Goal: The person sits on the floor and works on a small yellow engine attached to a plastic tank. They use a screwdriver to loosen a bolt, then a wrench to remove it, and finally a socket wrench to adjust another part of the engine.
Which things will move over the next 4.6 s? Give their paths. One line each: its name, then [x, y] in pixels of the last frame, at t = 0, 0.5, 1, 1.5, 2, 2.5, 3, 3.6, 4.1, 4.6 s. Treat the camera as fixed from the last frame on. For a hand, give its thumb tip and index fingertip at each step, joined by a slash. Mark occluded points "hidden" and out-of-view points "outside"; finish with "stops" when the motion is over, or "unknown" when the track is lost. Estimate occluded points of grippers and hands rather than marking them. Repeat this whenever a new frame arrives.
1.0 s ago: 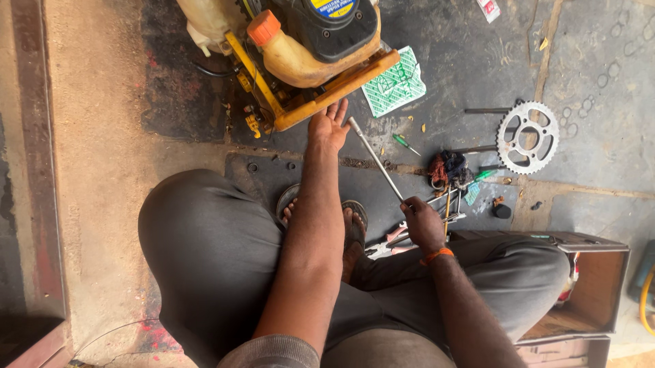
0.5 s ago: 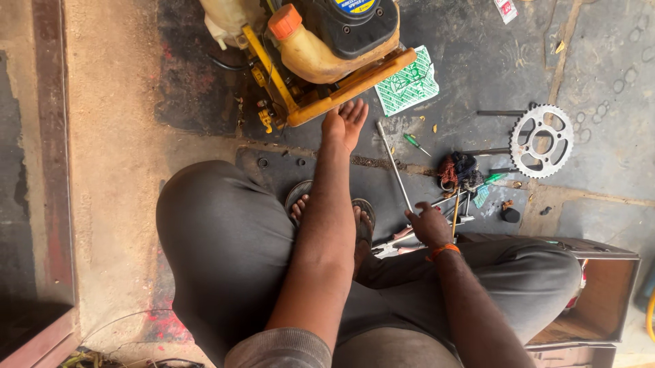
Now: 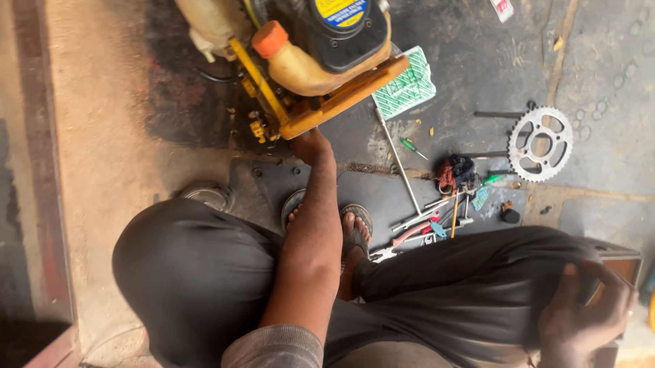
yellow sprayer engine with plastic tank: [302, 56] [302, 56] [302, 56] [302, 56] [302, 56] [278, 18] [288, 2] stops
round metal engine cover: [203, 196] [203, 196] [203, 196] [203, 196] [203, 196] [203, 196] [203, 196] [203, 196] [203, 196] [216, 178]
left hand: [313, 117]/[297, 122] [318, 114]/[305, 124] [325, 123]/[320, 129] [330, 114]/[327, 114] [322, 126]/[315, 127] [292, 95]/[252, 87] [294, 128]/[262, 134] [197, 108]/[205, 111] [303, 159]/[294, 151] [257, 168]/[227, 148]
right hand: [568, 275]/[575, 272] [578, 284]/[584, 277] [578, 285]/[578, 279] [574, 286]/[577, 281] [541, 255]/[551, 257] [504, 231]/[515, 232] [372, 135]/[374, 117] [331, 112]/[332, 107] [277, 217]/[276, 212] [339, 185]/[335, 179]

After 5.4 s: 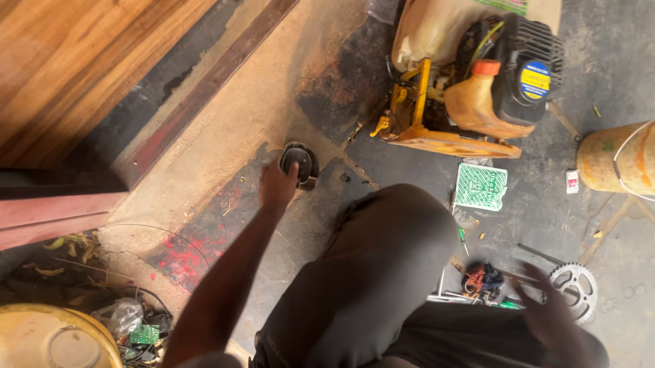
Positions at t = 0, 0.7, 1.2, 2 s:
left hand: [298, 164]/[281, 163] [229, 316]/[236, 307] [210, 307]/[217, 286] [261, 332]/[262, 308]
right hand: [513, 294]/[504, 271] [517, 285]/[542, 260] [482, 246]/[508, 221] [525, 212]/[531, 215]

